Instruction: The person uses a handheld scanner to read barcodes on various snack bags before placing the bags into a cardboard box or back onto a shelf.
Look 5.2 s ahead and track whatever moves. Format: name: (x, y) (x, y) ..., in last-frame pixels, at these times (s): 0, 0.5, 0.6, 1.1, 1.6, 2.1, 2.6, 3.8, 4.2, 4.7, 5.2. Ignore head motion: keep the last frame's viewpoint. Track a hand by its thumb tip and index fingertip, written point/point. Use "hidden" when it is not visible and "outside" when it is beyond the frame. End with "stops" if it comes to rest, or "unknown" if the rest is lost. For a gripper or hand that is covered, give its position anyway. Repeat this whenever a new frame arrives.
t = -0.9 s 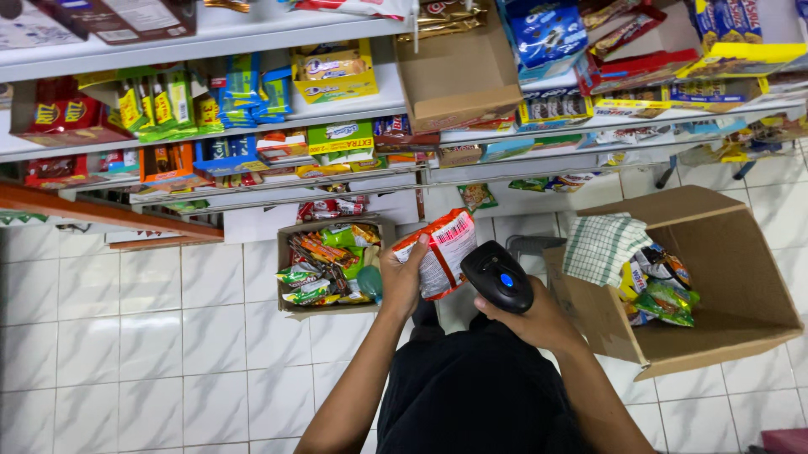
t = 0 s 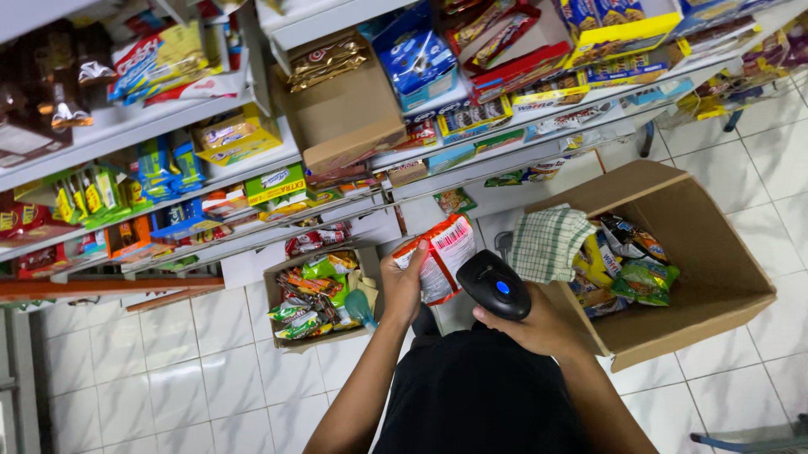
orange and white snack bag: (438, 260) (495, 280) (497, 279) (502, 265) (504, 244) (498, 235) (504, 236) (488, 236) (536, 331) (500, 274) (493, 263)
black handheld barcode scanner: (495, 285) (555, 242) (558, 241) (534, 242) (533, 281) (572, 233) (595, 243) (623, 249) (542, 284) (560, 238) (565, 240)
green and white checkered cloth: (549, 243) (549, 243) (549, 243) (549, 243) (549, 243) (529, 254) (535, 251) (552, 276) (539, 334) (521, 246) (528, 242)
left hand: (423, 245)/(431, 242) (472, 257)/(478, 253) (474, 263)/(485, 257) (501, 246)/(497, 256) (487, 225)/(485, 252) (471, 227)/(486, 231) (470, 235)/(485, 235) (537, 282)/(538, 283) (534, 269)/(526, 270) (449, 248)/(452, 255) (438, 247)/(443, 260)
right hand: (477, 316)/(488, 310) (524, 252)/(531, 243) (526, 255)/(533, 246) (516, 257)/(523, 248) (540, 310)/(541, 286) (550, 246)/(564, 237) (563, 250)/(572, 248) (587, 273)/(593, 253) (532, 312)/(535, 286) (559, 256)/(566, 240) (555, 252)/(564, 241)

